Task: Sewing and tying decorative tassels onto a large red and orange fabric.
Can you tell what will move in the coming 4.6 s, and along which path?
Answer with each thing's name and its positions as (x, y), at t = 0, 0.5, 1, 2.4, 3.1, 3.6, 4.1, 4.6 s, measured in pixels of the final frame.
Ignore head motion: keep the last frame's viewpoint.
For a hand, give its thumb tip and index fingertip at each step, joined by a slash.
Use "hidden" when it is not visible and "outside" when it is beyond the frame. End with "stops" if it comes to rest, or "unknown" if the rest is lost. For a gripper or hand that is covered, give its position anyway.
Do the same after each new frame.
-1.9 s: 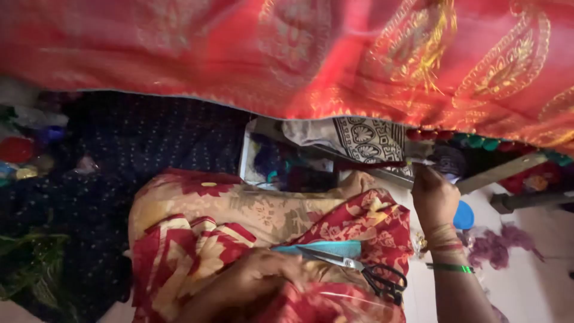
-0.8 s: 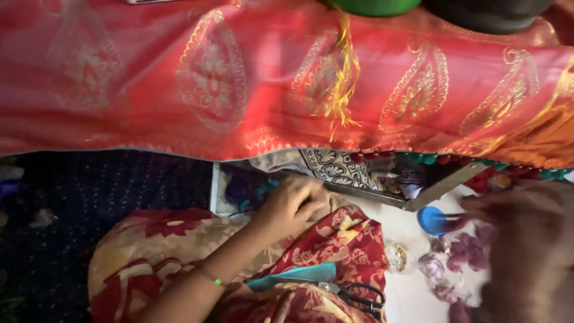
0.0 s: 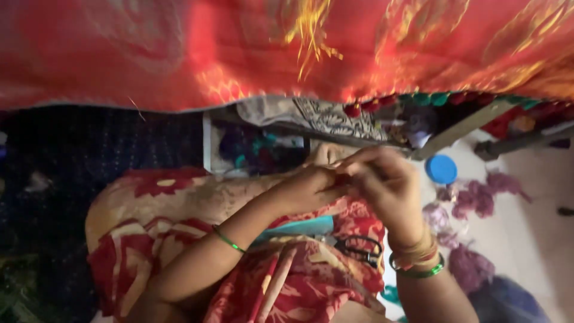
maroon thread bundle: (345, 179) (438, 188) (364, 181) (218, 219) (221, 193) (222, 174) (129, 246) (158, 226)
green thread bundle: hidden (399, 284) (399, 284) (432, 292) (440, 179) (380, 157) (336, 159) (312, 204)
left hand: (353, 198)/(366, 163) (269, 197)/(269, 166) (221, 177)/(226, 160) (247, 170)/(241, 154) (275, 193)/(272, 190) (182, 185)/(175, 180) (205, 194)/(196, 185) (311, 195)/(313, 189)
right hand: (354, 168)/(350, 165) (453, 188)/(445, 180) (480, 166)/(474, 168) (389, 263)/(403, 257) (466, 182)/(470, 176) (434, 152)/(430, 151) (360, 167)/(359, 163) (331, 191)/(328, 174)

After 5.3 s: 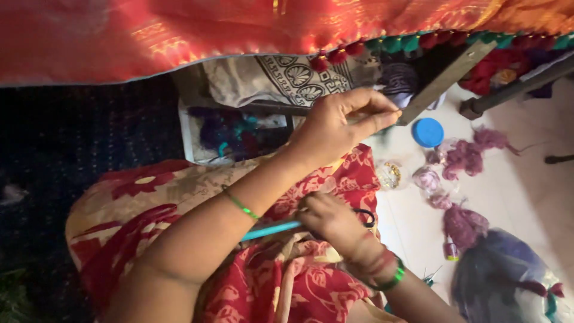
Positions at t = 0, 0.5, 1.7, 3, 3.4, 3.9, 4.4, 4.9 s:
green thread bundle: (384, 131) (354, 175) (317, 168) (302, 121) (302, 133) (301, 148) (279, 115) (280, 112)
turquoise comb: (276, 229) (355, 157) (282, 226) stops
thin metal crochet needle: hidden hidden (314, 196) hidden hidden (309, 101) (303, 77) (323, 81)
left hand: (391, 121)/(394, 113) (336, 180)/(336, 180) (298, 163)/(296, 158) (297, 104)/(302, 110) (302, 103)/(307, 120) (291, 87)/(309, 110) (283, 82)/(293, 97) (282, 83)/(301, 89)
right hand: (305, 226)/(296, 216) (380, 186)/(381, 184) (337, 190)/(330, 171) (317, 117)/(309, 120) (319, 112)/(310, 115) (299, 105)/(294, 104) (303, 73)/(303, 63) (337, 43)/(350, 46)

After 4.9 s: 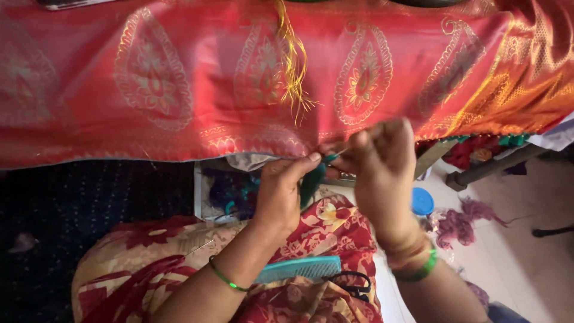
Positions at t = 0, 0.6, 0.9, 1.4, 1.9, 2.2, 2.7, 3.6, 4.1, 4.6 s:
green thread bundle: (312, 179) (339, 136) (328, 153) (314, 173) (312, 198) (319, 191) (328, 188) (313, 181) (316, 182) (311, 192)
turquoise comb: (296, 269) (296, 269) (296, 269) (296, 269) (296, 269) (296, 269) (296, 269) (296, 269) (286, 263) (385, 168)
thin metal crochet needle: (343, 151) (463, 40) (283, 291) stops
left hand: (314, 156)/(329, 161) (311, 150)/(324, 159) (317, 169)/(321, 164) (311, 170)/(322, 171) (309, 163)/(312, 162) (320, 158)/(318, 161) (312, 178)/(318, 168) (310, 162)/(314, 169) (328, 152)/(325, 151) (325, 146)/(326, 151)
right hand: (361, 133)/(370, 135) (467, 34)/(486, 29) (473, 173)/(468, 160) (350, 194)/(329, 187) (322, 176)/(311, 179) (334, 190)/(312, 202) (340, 201)/(322, 215) (326, 162)/(320, 172) (320, 278)/(304, 253) (365, 179)/(365, 165)

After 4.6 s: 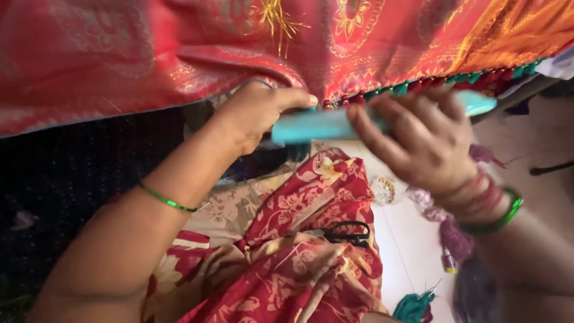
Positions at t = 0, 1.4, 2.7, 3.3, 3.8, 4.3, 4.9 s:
green thread bundle: (298, 153) (299, 152) (303, 151) (303, 147) (299, 143) (295, 140) (291, 146)
turquoise comb: (377, 119) (277, 222) stops
thin gold thread: hidden hidden (290, 32) (347, 135) (357, 125) (336, 116) (295, 78)
left hand: (309, 99)/(311, 106) (301, 125)/(299, 120) (307, 122)/(311, 122) (292, 112)/(298, 115) (302, 113)/(303, 122) (307, 117)/(311, 120) (305, 120)/(308, 121)
right hand: (354, 132)/(353, 114) (314, 120)/(303, 126) (289, 50)/(284, 46) (484, 165)/(472, 167) (441, 142)/(434, 135) (370, 104)/(368, 92) (305, 49)/(315, 51)

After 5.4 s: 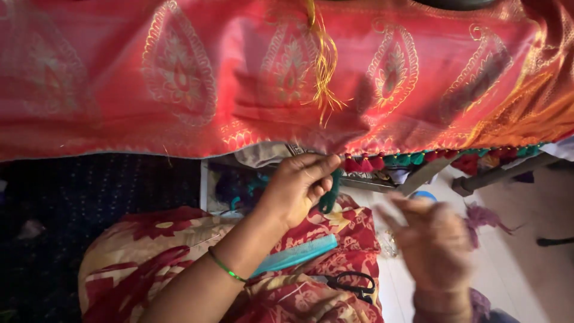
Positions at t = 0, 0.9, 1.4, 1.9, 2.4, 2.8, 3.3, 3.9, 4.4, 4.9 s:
green thread bundle: (330, 191) (328, 197) (327, 200) (325, 198) (323, 196) (322, 194) (321, 190) (320, 184) (316, 188) (313, 192)
thin gold thread: (359, 184) (326, 196) (345, 172) (343, 167) (342, 162) (341, 158) (341, 158) (341, 158) hidden hidden
left hand: (330, 161)/(336, 166) (342, 169)/(347, 174) (341, 171)/(342, 176) (330, 166)/(331, 169) (326, 155)/(324, 146) (325, 165)/(326, 158) (313, 157)/(309, 152) (329, 165)/(332, 157) (318, 160)/(313, 154) (326, 166)/(327, 161)
right hand: (444, 244)/(429, 220) (334, 221)/(340, 191) (369, 174)/(355, 169) (337, 163)/(313, 151) (328, 136)/(321, 128) (366, 171)/(358, 162) (321, 138)/(310, 131) (353, 166)/(350, 152) (319, 141)/(303, 132) (341, 168)/(338, 154)

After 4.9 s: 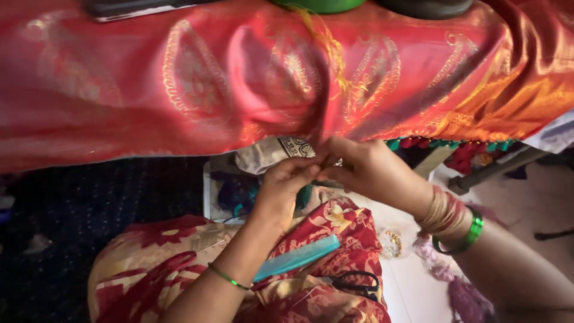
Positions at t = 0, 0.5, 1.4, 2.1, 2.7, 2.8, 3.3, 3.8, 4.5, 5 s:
green thread bundle: (304, 195) (298, 180) (324, 177) (327, 184) (311, 192) (307, 189) (329, 187) (314, 184) (313, 183) (318, 188)
thin gold thread: hidden hidden (337, 166) (324, 161) (318, 164) (315, 163) (318, 162) (320, 161) (321, 165) (325, 163)
left hand: (315, 169)/(316, 165) (318, 169)/(312, 163) (336, 178)/(326, 172) (312, 161)/(306, 162) (301, 162)/(303, 166) (297, 159)/(302, 164) (304, 152)/(310, 167) (312, 157)/(309, 173) (309, 165)/(306, 161) (317, 155)/(321, 171)
right hand: (329, 170)/(326, 157) (340, 168)/(315, 159) (347, 166)/(343, 168) (341, 169)/(340, 171) (334, 170)/(333, 172) (334, 169)/(333, 172) (334, 169)/(332, 170) stops

